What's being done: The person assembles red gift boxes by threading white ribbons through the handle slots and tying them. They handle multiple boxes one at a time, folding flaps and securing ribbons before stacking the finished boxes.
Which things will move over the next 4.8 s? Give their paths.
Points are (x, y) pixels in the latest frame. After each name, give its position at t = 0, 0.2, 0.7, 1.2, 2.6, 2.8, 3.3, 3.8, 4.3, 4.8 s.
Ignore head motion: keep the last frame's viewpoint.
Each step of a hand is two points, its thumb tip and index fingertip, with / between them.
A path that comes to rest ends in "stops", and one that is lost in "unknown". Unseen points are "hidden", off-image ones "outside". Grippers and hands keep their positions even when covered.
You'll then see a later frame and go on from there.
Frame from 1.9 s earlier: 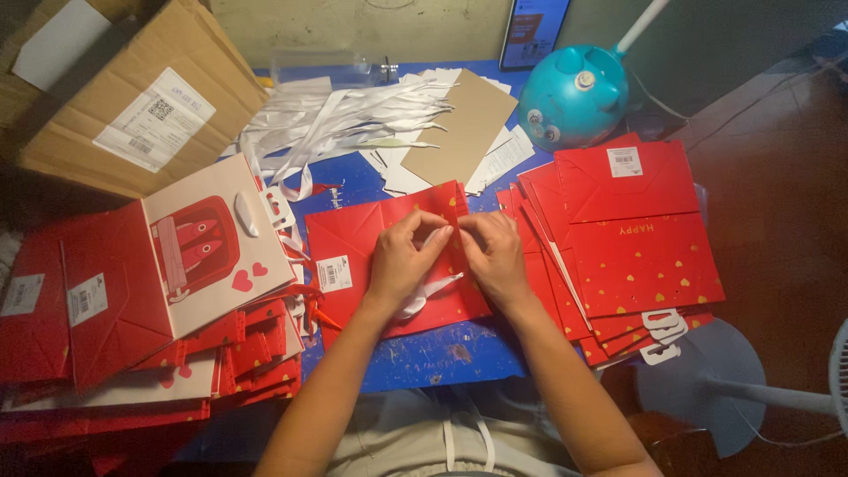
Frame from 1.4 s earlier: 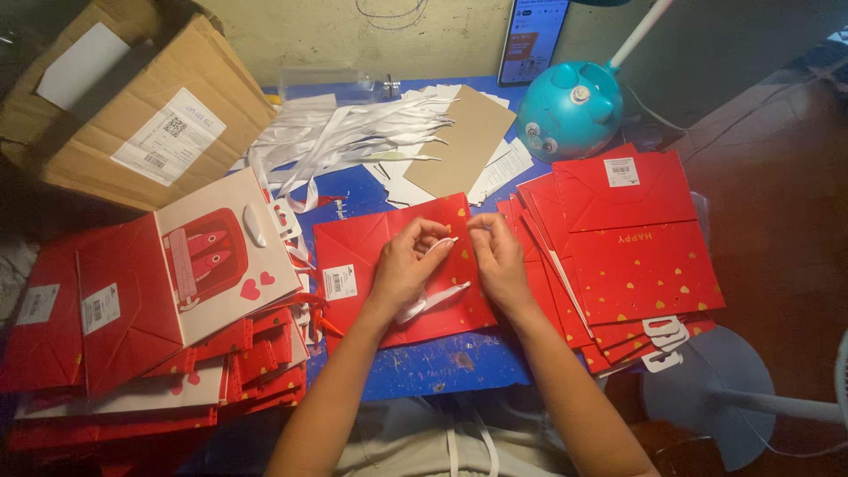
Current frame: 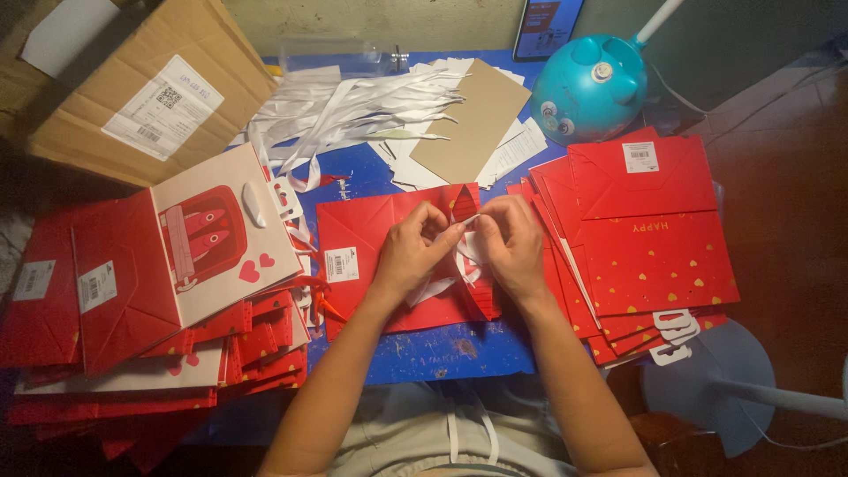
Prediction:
white ribbon: (457, 252) (457, 262) (458, 258) (462, 255) (455, 249) (456, 249) (464, 248) (483, 215) (448, 223) (445, 248)
left hand: (462, 229)/(442, 231) (463, 230)/(444, 231) (464, 229)/(443, 229) (466, 228)/(445, 229) (458, 236)/(454, 223) (460, 236)/(455, 224) (478, 243)/(450, 223) (465, 232)/(450, 212) (450, 219)/(441, 195) (472, 214)/(464, 193)
right hand: (479, 218)/(478, 213) (468, 231)/(469, 212) (468, 232)/(467, 214) (476, 223)/(482, 205) (478, 227)/(477, 219) (475, 228)/(473, 217) (475, 233)/(469, 226) (530, 198)/(519, 183) (481, 240)/(465, 248) (501, 273)/(509, 269)

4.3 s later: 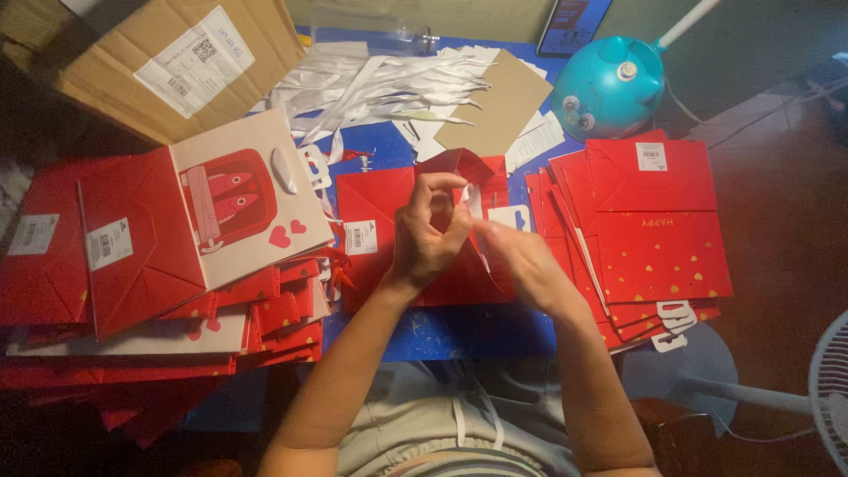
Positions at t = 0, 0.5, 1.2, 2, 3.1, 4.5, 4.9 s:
red gift bag with gold hearts: (421, 236) (427, 237) (319, 139) (221, 223) stops
white ribbon: (473, 205) (479, 226) (392, 199) (305, 172) stops
red gift bag with gold hearts: (657, 219) (657, 219) (657, 219) (657, 219) (657, 219) (518, 197) (389, 195)
white ribbon: hidden hidden hidden hidden (676, 300) hidden (491, 269)
left hand: (463, 207)/(457, 181) (487, 201)/(482, 180) (456, 155)/(458, 138) (485, 196)/(482, 187) (475, 216)/(471, 194) (539, 295)/(533, 299) (465, 211)/(455, 168)
right hand: (490, 230)/(470, 237) (509, 262)/(514, 260) (491, 182)/(477, 180) (459, 118)/(462, 105) (787, 276)/(785, 274) (556, 282)/(550, 264) (519, 192)/(509, 189)

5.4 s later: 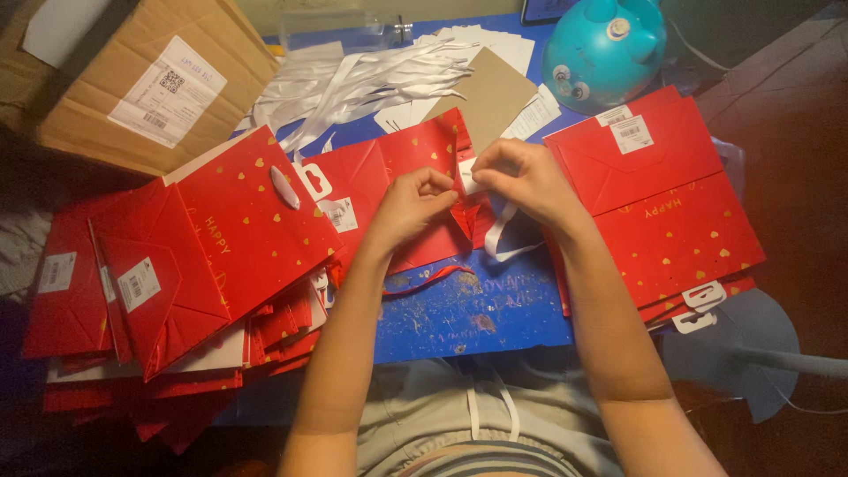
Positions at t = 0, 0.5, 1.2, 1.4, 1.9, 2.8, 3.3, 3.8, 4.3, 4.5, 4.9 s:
white ribbon: (496, 238) (487, 263) (494, 275) (493, 272) (460, 202) (420, 172) (421, 179) (407, 173) (381, 182) (381, 206) (417, 207)
left hand: (458, 192)/(455, 185) (452, 202)/(455, 197) (440, 182)/(438, 176) (454, 204)/(453, 191) (428, 169)/(428, 169) (416, 168)/(413, 153) (457, 193)/(452, 193) (451, 186)/(457, 187) (326, 145)/(336, 144) (338, 144)/(370, 150) (401, 150)/(431, 168)
right hand: (477, 175)/(475, 173) (474, 213)/(478, 205) (476, 182)/(486, 205) (472, 182)/(485, 206) (474, 207)/(487, 200) (473, 204)/(487, 199) (477, 198)/(484, 200) (473, 204)/(485, 201) (476, 212)/(493, 204) (477, 210)/(490, 200) (475, 177)/(473, 158)

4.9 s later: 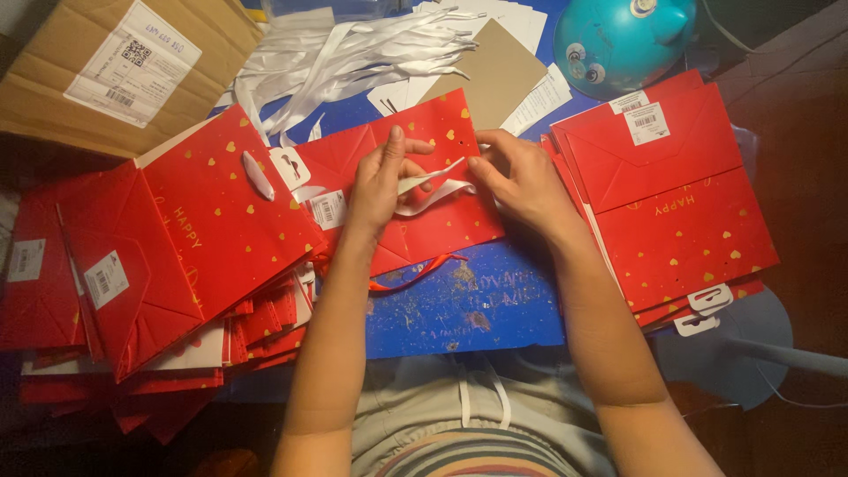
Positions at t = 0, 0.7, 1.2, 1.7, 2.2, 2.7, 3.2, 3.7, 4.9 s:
white ribbon: (413, 192) (423, 201) (429, 200) (430, 197) (429, 202) (430, 212) (430, 220) (430, 226) (434, 193)
left hand: (398, 131)/(430, 150) (430, 155)/(435, 145) (436, 156)/(439, 146) (436, 156)/(433, 155) (439, 156)/(440, 156) (440, 153)/(442, 153) (455, 160)/(435, 163) stops
right hand: (476, 162)/(475, 141) (476, 164)/(471, 135) (472, 166)/(469, 136) (472, 168)/(466, 138) (469, 169)/(458, 143) (464, 172)/(454, 145) (465, 170)/(450, 148) (451, 163)/(449, 153) (452, 167)/(446, 149)

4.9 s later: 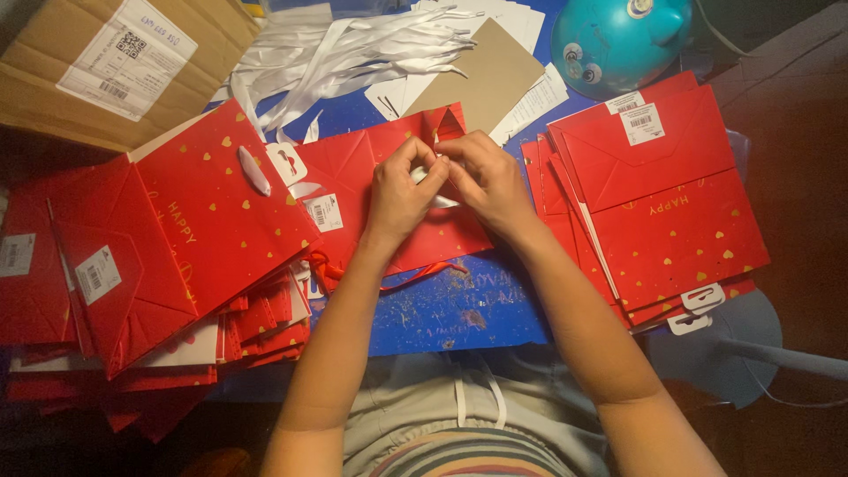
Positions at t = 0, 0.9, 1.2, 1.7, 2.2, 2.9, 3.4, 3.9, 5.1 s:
red gift bag with gold hearts: (390, 192) (388, 194) (390, 193) (388, 194) (391, 187) (396, 187) (413, 183) (534, 94) (201, 237)
white ribbon: (431, 192) (447, 180) (443, 185) (454, 153) (445, 134) (469, 152) (499, 160) (613, 134) (282, 167)
left hand: (446, 160)/(431, 167) (447, 161)/(433, 170) (448, 159)/(434, 169) (453, 161)/(439, 169) (446, 154)/(434, 169) (444, 158)/(428, 178) (467, 146)/(455, 164) (396, 119)/(409, 137) (462, 148)/(461, 146)
right hand: (449, 166)/(443, 148) (466, 144)/(463, 143) (450, 162)/(445, 136) (474, 140)/(472, 141) (469, 154)/(457, 130) (511, 157)/(508, 130) (516, 192)/(529, 135) (598, 207)/(684, 139) (471, 182)/(481, 136)

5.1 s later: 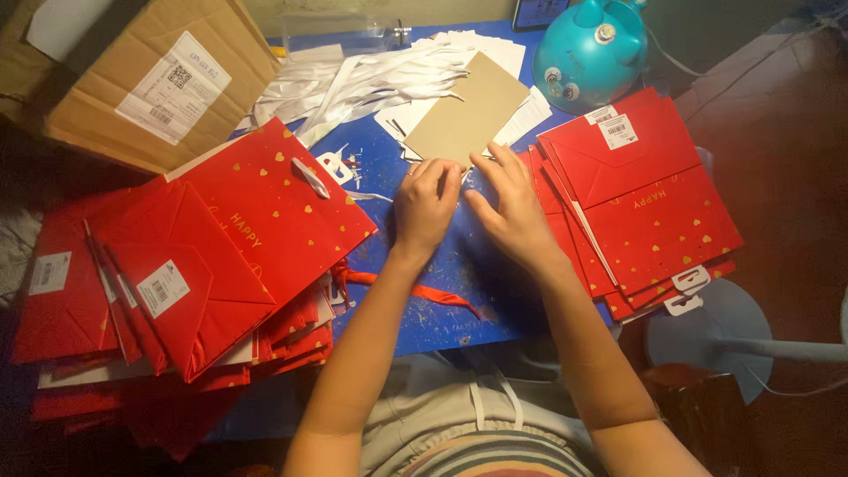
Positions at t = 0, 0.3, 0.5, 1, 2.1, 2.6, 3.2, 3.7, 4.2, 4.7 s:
red gift bag with gold hearts: (641, 192) (641, 192) (641, 192) (641, 192) (641, 192) (670, 190) (624, 175) (488, 197) (455, 197) (412, 168)
white ribbon: hidden hidden hidden (416, 97) (532, 216) (625, 249) (595, 193) (693, 195) (634, 204) (580, 203)
left hand: (459, 166)/(458, 164) (462, 180)/(463, 166) (457, 180)/(459, 167) (462, 181)/(459, 174) (528, 254)/(547, 202) (611, 290)/(606, 232) (466, 145)/(453, 127) (538, 133)/(544, 75) (512, 227)/(496, 162) (451, 191)/(444, 185)
right hand: (469, 196)/(475, 154) (470, 201)/(480, 158) (460, 191)/(465, 148) (439, 109)/(445, 95) (604, 271)/(599, 254) (738, 275)/(730, 271) (744, 236)/(736, 235) outside/(827, 258) (694, 197)/(695, 205) (480, 132)/(481, 109)

